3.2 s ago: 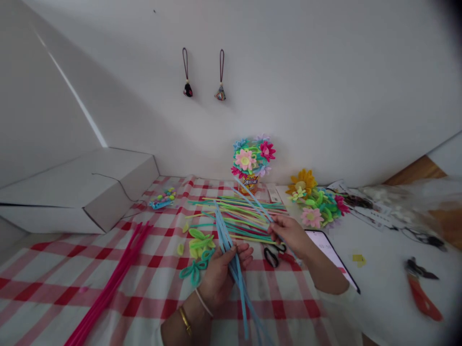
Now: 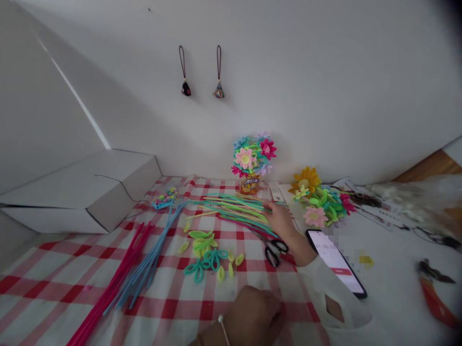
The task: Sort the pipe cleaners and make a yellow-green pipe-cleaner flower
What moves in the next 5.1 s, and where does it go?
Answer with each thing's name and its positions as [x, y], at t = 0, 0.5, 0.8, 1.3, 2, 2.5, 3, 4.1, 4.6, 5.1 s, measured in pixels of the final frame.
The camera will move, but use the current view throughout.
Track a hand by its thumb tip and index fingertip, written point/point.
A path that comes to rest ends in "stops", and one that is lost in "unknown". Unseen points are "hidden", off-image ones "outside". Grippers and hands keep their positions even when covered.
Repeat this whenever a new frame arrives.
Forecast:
bunch of mixed-color pipe cleaners: [240, 210] [244, 212] [242, 211] [243, 211] [239, 212] [238, 213] [236, 208] [241, 210] [249, 217] [249, 217]
left hand: [282, 318]/[278, 322] [281, 325]/[275, 325] [281, 327]/[276, 326] [280, 328]/[276, 327] [278, 326]/[271, 323] [282, 325]/[272, 323] [281, 328]/[274, 327] [280, 323]/[272, 324] [276, 318]/[272, 320] [258, 279]/[255, 286]
right hand: [265, 211]/[261, 208] [260, 228]/[260, 231] [260, 220]/[255, 220] [260, 236]/[256, 238] [264, 210]/[258, 203] [258, 228]/[254, 226] [262, 213]/[254, 209] [263, 218]/[261, 218] [258, 240]/[256, 242] [267, 246]/[262, 245]

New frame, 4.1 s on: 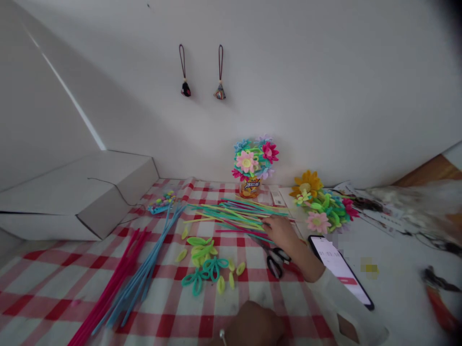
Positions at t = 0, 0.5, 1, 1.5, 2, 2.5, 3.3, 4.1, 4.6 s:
bunch of mixed-color pipe cleaners: [242, 215] [251, 223] stops
yellow-green pipe-cleaner petals: [201, 251] [201, 251] [201, 251] [204, 252] [204, 250] [202, 252] [202, 252] [208, 257] [219, 263]
left hand: [284, 338]/[275, 339] [280, 333]/[276, 335] [261, 290]/[257, 298] [196, 252]/[196, 256] [195, 252]/[196, 251] [189, 242]/[193, 245] [182, 241]/[184, 241] [197, 250]/[197, 249] [218, 267]/[220, 255]
right hand: [264, 223]/[262, 223] [260, 247]/[258, 249] [269, 253]/[264, 252] [270, 261]/[267, 262] [277, 263]/[273, 261] [287, 255]/[286, 261] [281, 256]/[284, 263] stops

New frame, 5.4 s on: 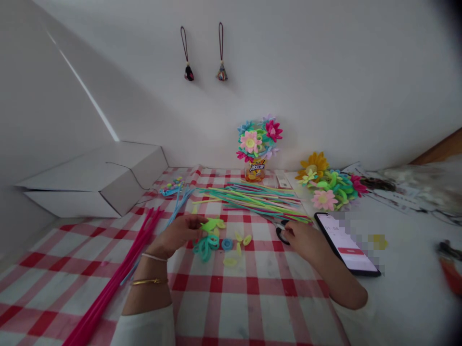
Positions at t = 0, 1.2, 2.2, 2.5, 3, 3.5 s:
teal pipe-cleaner loop flower: [206, 246] [211, 264] stops
left hand: [208, 234]/[209, 224] [208, 230]/[211, 224] [207, 216]/[206, 222] [208, 215]/[206, 222] [246, 234]/[243, 242] [282, 281]/[270, 280]
right hand: [286, 230]/[289, 237] [287, 229]/[289, 236] [310, 211]/[311, 218] [312, 240]/[305, 232] [303, 239]/[301, 238] [303, 241]/[299, 238]

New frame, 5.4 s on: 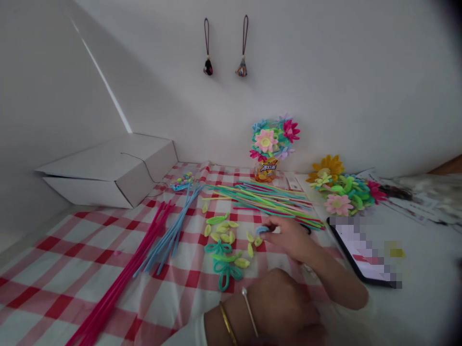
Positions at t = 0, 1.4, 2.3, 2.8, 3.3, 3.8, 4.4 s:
light blue pipe-cleaner coil: [261, 230] [284, 234] [281, 235] [281, 238] [284, 245] [287, 244] [285, 235]
right hand: [262, 234]/[260, 233] [292, 237]/[285, 235] [287, 238]/[285, 243] [287, 239]/[283, 237] [297, 247]/[294, 250] [299, 244]/[294, 246] [288, 240]/[287, 241]

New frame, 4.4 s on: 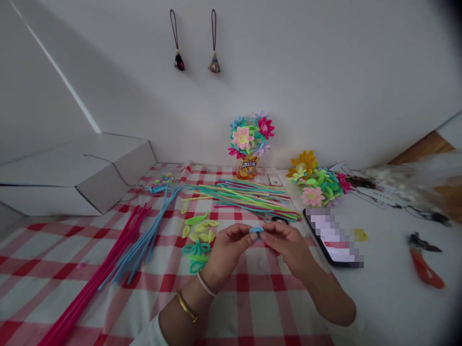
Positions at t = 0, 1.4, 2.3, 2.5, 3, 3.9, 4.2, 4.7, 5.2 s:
light blue pipe-cleaner coil: [256, 230] [256, 243] [260, 250] [260, 249] [255, 240] [265, 255] [264, 255] [259, 246] [260, 251]
red lighter: hidden [293, 234] [280, 226] [280, 226] [286, 230] [280, 233] [284, 229] [276, 231] [281, 231]
left hand: [260, 234]/[257, 232] [260, 238]/[257, 241] [266, 246]/[262, 249] [264, 244]/[263, 246] [259, 240]/[260, 238] [270, 258]/[271, 258] [270, 258]/[272, 258] [264, 247]/[265, 247] [266, 253]/[266, 255]
right hand: [260, 234]/[260, 235] [293, 235]/[296, 241] [270, 231]/[274, 234] [269, 230]/[275, 234] [272, 233]/[274, 233] [267, 238]/[265, 236] [270, 236]/[270, 237] [274, 222]/[264, 223] [284, 214]/[273, 231]

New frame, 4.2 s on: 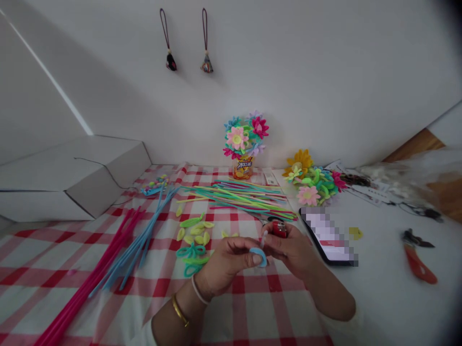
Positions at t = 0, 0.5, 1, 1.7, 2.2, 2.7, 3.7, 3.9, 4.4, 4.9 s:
light blue pipe-cleaner coil: [258, 257] [252, 248] [253, 253] [256, 259] [255, 256] [254, 255] [251, 249] stops
red lighter: [278, 230] [270, 232] [275, 231] [275, 238] stops
left hand: [263, 260]/[265, 259] [257, 249]/[258, 249] [259, 255]/[260, 257] [262, 259]/[262, 263] [260, 255]/[261, 258] [259, 254]/[258, 258] [252, 245]/[255, 253] stops
right hand: [263, 237]/[264, 238] [269, 223]/[258, 223] [278, 214]/[268, 232] [274, 226]/[278, 246] [274, 227]/[275, 249] [272, 227]/[272, 249] [273, 224]/[274, 241] [275, 224]/[274, 242] [274, 225]/[272, 245] [274, 225]/[271, 246]

